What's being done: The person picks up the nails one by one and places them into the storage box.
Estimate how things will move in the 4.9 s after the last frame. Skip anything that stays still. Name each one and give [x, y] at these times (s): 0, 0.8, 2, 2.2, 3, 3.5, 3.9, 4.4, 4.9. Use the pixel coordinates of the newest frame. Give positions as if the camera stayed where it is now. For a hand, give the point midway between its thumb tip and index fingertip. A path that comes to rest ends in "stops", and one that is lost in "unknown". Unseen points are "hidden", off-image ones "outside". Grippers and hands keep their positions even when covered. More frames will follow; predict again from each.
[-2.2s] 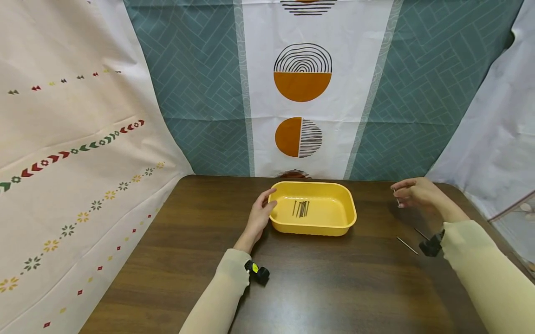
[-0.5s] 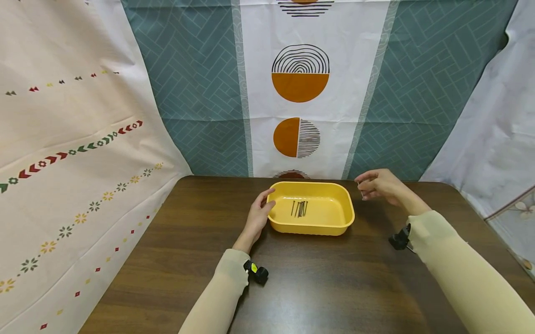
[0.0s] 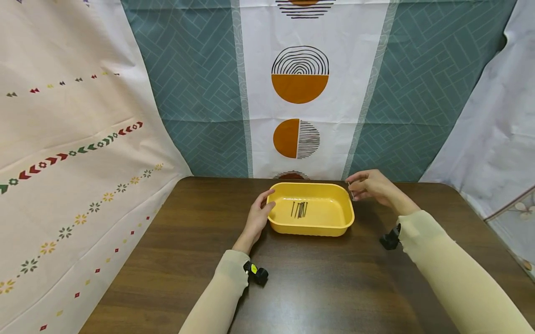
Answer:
thin metal nail: [350, 191] [329, 196] [311, 203] [310, 205] [309, 207] stops
right hand: [345, 185] [323, 189] [307, 195] [306, 197] [306, 201] [307, 200] [306, 199] [306, 199] [307, 192]

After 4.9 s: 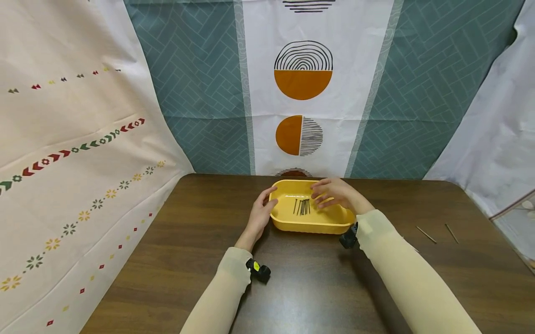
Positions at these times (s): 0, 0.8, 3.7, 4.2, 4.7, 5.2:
thin metal nail: [452, 233] [452, 233] [452, 233] [450, 232] [448, 231] [439, 215]
right hand: [310, 190] [341, 178] unknown

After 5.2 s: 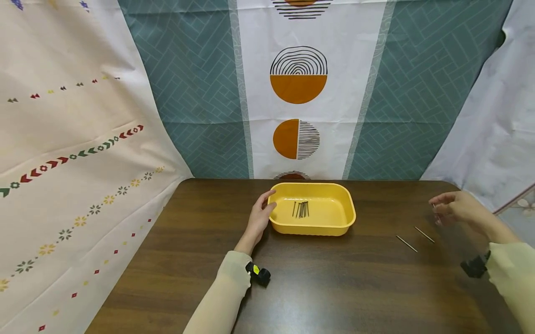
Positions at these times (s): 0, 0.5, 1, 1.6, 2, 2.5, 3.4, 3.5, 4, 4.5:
thin metal nail: [436, 214] [416, 203] [398, 195] [383, 194] [373, 193] [361, 191] [341, 190] [340, 190] [329, 193] [324, 196]
right hand: [431, 207] [409, 195] [392, 186] [376, 187] [367, 187] [357, 185] [337, 183] [335, 183] [324, 186] [319, 190]

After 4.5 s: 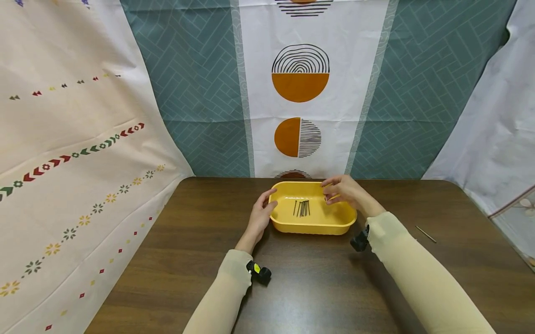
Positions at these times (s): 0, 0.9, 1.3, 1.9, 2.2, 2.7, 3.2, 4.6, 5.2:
thin metal nail: [325, 195] [317, 204] [315, 206] [314, 207] stops
right hand: [320, 189] [313, 195] [310, 198] [309, 200] [309, 200] [309, 199] [312, 194] [367, 191] [389, 202]

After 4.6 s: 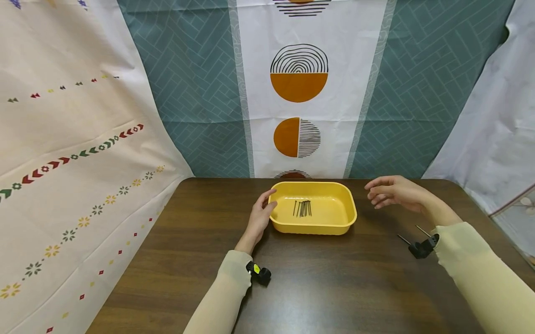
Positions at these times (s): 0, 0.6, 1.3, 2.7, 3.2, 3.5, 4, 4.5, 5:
thin metal nail: [424, 231] [424, 231] [424, 231] [424, 231] [424, 232] [426, 231] [420, 223] [403, 211] [386, 203]
right hand: [367, 191] [389, 202] [409, 210] [422, 224] [420, 227] [421, 225] [414, 216] [395, 206] [381, 197]

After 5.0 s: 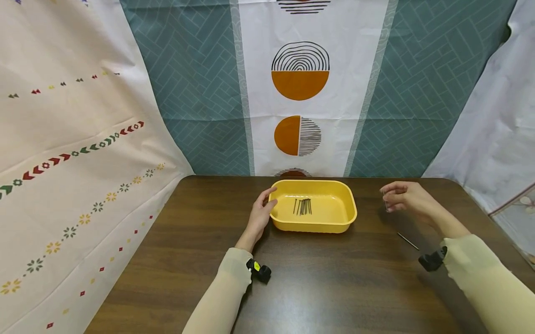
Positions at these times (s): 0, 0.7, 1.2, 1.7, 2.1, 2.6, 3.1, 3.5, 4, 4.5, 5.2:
thin metal nail: [386, 201] [367, 195] [355, 193] [346, 192] [337, 192] [330, 193] [320, 199] [317, 203] [315, 205] stops
right hand: [381, 195] [362, 189] [351, 187] [341, 187] [332, 187] [325, 188] [316, 192] [313, 195] stops

